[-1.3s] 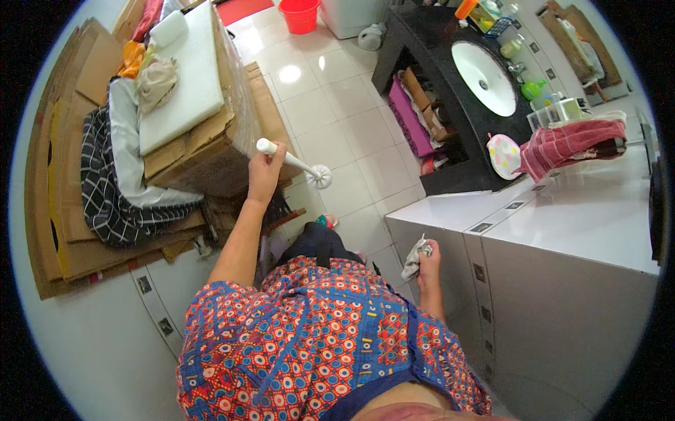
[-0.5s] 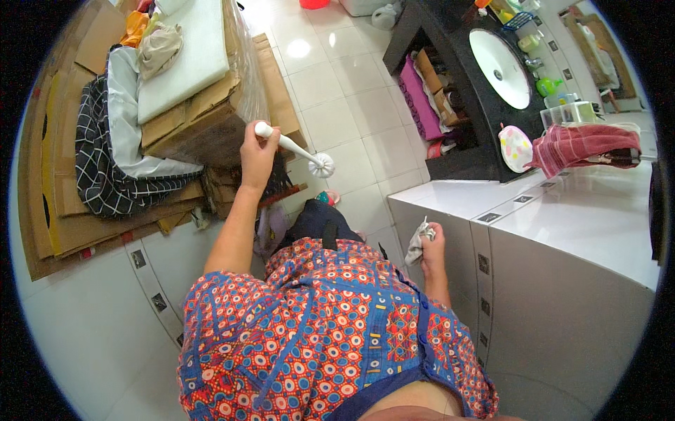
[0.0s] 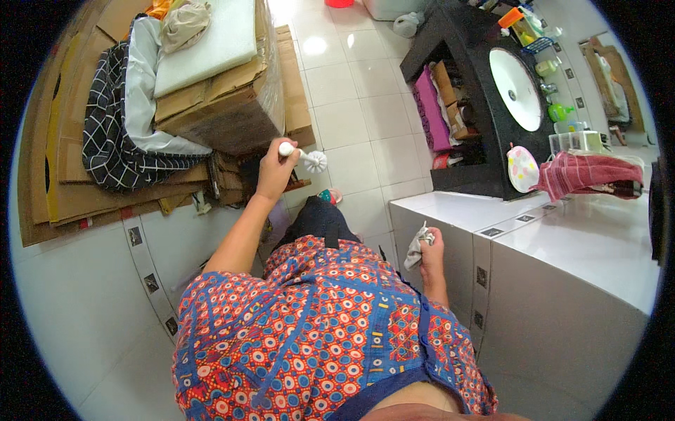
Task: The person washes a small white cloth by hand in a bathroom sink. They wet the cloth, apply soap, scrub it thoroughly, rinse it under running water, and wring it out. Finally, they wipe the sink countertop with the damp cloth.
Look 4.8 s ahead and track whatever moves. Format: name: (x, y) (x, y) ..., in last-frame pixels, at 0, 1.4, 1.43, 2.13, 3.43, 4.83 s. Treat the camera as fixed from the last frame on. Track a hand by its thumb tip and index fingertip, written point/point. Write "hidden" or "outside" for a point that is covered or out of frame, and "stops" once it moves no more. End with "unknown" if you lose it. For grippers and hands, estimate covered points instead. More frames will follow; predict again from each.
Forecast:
white toilet brush: (304, 157) (334, 47) (334, 42) outside outside outside
small white cloth: (418, 245) (449, 95) (449, 88) outside outside outside
left hand: (298, 151)/(292, 143) (338, 49)/(333, 41) (338, 42)/(333, 35) outside outside outside
right hand: (418, 241)/(425, 232) (447, 88)/(450, 81) (448, 81)/(450, 74) outside outside outside

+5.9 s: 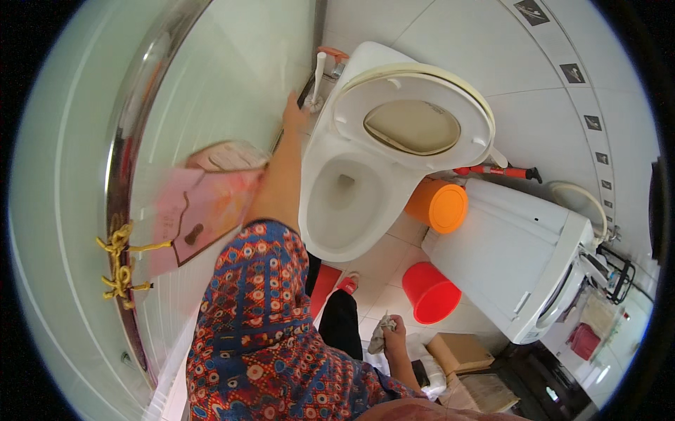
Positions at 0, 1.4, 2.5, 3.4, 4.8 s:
small white cloth: (380, 334) (398, 388) (437, 382) (458, 361) (543, 332)
left hand: (307, 108)/(291, 91) (342, 330)/(345, 322) (530, 321)/(544, 313) (531, 311)/(541, 307) (531, 327)/(533, 320)
right hand: (380, 329)/(387, 318) (423, 404)/(422, 400) (461, 396)/(461, 393) (481, 375)/(483, 371) (558, 344)/(561, 338)

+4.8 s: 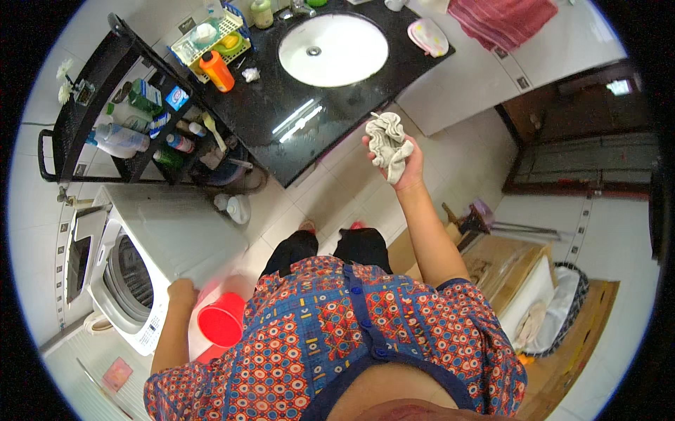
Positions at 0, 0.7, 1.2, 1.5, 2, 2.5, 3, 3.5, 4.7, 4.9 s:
small white cloth: (388, 144) (327, 53) (327, 53) (327, 53) (325, 48) (304, 48) (306, 43) (317, 41) (319, 24) (318, 24)
chrome faucet lever: (299, 5) (299, 5) (297, 2) (294, 5) outside outside stops
left hand: (197, 291)/(189, 283) (356, 147)/(351, 139) (339, 77)/(337, 80) (334, 71)/(332, 74) (318, 45)/(312, 51) (291, 38)/(292, 46) (289, 42)/(288, 49) (312, 31)/(308, 35) (307, 36)/(300, 36) (305, 34)/(299, 33)
right hand: (401, 133)/(379, 121) (372, 25)/(370, 31) (311, 8)/outside outside outside (304, 52)/(303, 50) (310, 33)/(308, 35) (328, 40)/(322, 36) (336, 17)/(332, 14) (336, 19)/(333, 15)

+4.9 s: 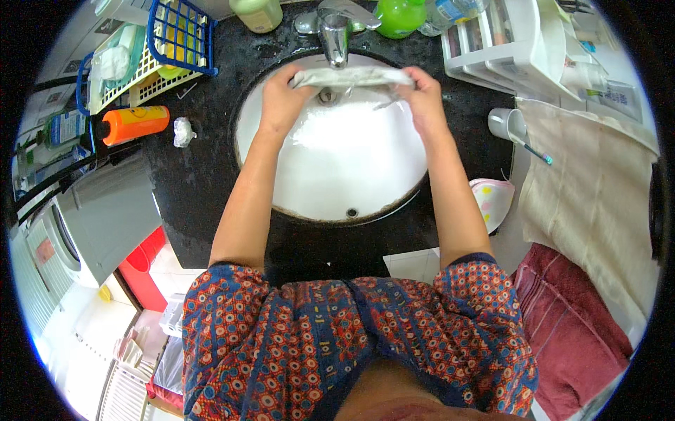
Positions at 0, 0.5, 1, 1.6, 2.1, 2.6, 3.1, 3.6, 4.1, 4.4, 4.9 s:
small white cloth: (353, 78) (312, 105) (341, 128) (296, 101) (309, 110) (303, 115) (310, 104) (363, 90) (310, 106) (318, 109) (300, 128)
chrome faucet lever: (351, 11) (351, 11) (351, 11) (351, 11) (351, 11) (351, 11) (351, 11) (351, 11) (351, 11) (351, 11) (332, 14)
left hand: (314, 89)/(309, 78) (272, 130)/(270, 118) (316, 129)/(307, 118) (270, 115)/(268, 116) (302, 107)/(326, 107) (296, 103)/(311, 106) (281, 119)/(276, 122) (341, 77)/(330, 68) (293, 125)/(286, 116) (339, 96)/(344, 87) (323, 106)/(318, 99)
right hand: (395, 85)/(396, 75) (365, 84)/(359, 73) (378, 112)/(372, 108) (315, 76)/(321, 73) (306, 117)/(316, 109) (310, 107)/(317, 107) (324, 82)/(324, 71) (380, 96)/(387, 71) (318, 76)/(319, 77) (309, 140)/(304, 124) (370, 65)/(359, 30)

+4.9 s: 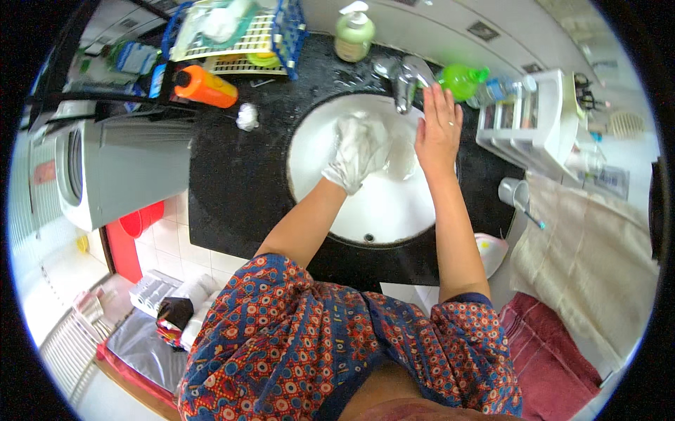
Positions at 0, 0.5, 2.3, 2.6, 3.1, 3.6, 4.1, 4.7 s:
small white cloth: (356, 151) (333, 194) (370, 205) (356, 205) (351, 195) (363, 184) (364, 182) (348, 172)
small white soap bar: (219, 24) (229, 16) (415, 171) (394, 164) (386, 164) (433, 167) (384, 175) (338, 180)
chrome faucet lever: (420, 71) (436, 82) stops
left hand: (377, 139)/(375, 131) (342, 168)/(342, 155) (404, 204)/(406, 179) (401, 202)/(401, 176) (393, 187)/(398, 181) (396, 172)/(400, 161) (373, 164)/(390, 163) (349, 158)/(372, 158)
right hand: (432, 120)/(435, 91) (236, 25)/(233, 3) (392, 168)/(399, 168) (383, 162)/(393, 156) (377, 162)/(389, 156) (411, 167)/(414, 151) (375, 171)/(385, 170) (352, 162)/(364, 156)

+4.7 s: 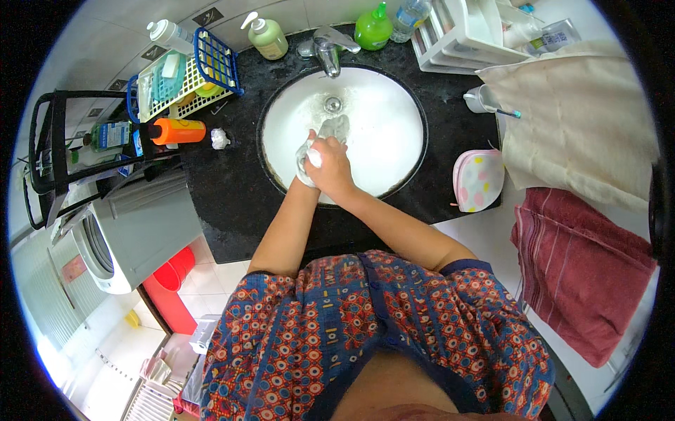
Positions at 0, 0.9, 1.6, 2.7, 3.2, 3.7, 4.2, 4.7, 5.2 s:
small white cloth: (320, 147) (334, 151) (343, 149) (328, 154) (317, 150) (306, 150) (321, 136) stops
small white soap bar: (314, 158) (343, 127) (356, 126) (371, 141) (379, 129) (400, 95) (369, 87) (357, 88) (354, 83)
chrome faucet lever: (339, 39) (339, 39) (339, 39) (339, 39) (339, 39) (339, 39) (339, 39) (358, 41) (358, 42)
left hand: (315, 135)/(334, 127) (360, 156)/(357, 134) (364, 147)/(358, 130) (352, 153)/(353, 139) (346, 154)/(350, 144) (328, 156)/(330, 150) (338, 133)/(336, 127) (346, 35)/(353, 41) (343, 31)/(351, 37)
right hand: (320, 138)/(328, 128) (335, 133)/(341, 127) (342, 134)/(348, 125) (353, 145)/(356, 139) (361, 132)/(362, 130) (384, 97)/(385, 93) (353, 91)/(355, 88) (343, 92)/(347, 90) (339, 88)/(345, 85)

